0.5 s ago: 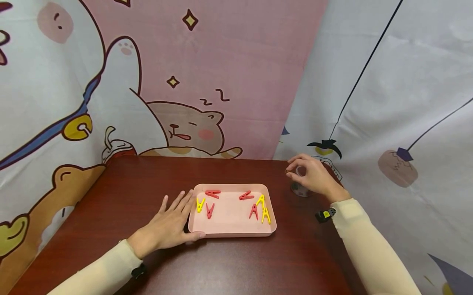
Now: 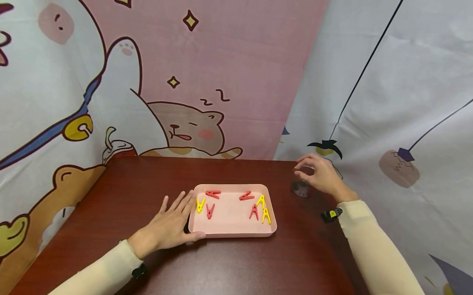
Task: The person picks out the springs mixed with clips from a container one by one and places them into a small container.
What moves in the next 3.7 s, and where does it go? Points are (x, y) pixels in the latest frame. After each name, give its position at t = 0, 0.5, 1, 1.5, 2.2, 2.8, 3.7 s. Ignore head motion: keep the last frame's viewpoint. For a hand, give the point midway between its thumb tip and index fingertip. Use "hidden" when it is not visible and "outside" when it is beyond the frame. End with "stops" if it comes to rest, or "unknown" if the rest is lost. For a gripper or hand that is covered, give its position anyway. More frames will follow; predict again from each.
right hand: (301, 173) (307, 172) (310, 172) (311, 173) (310, 168) (308, 168) (301, 173)

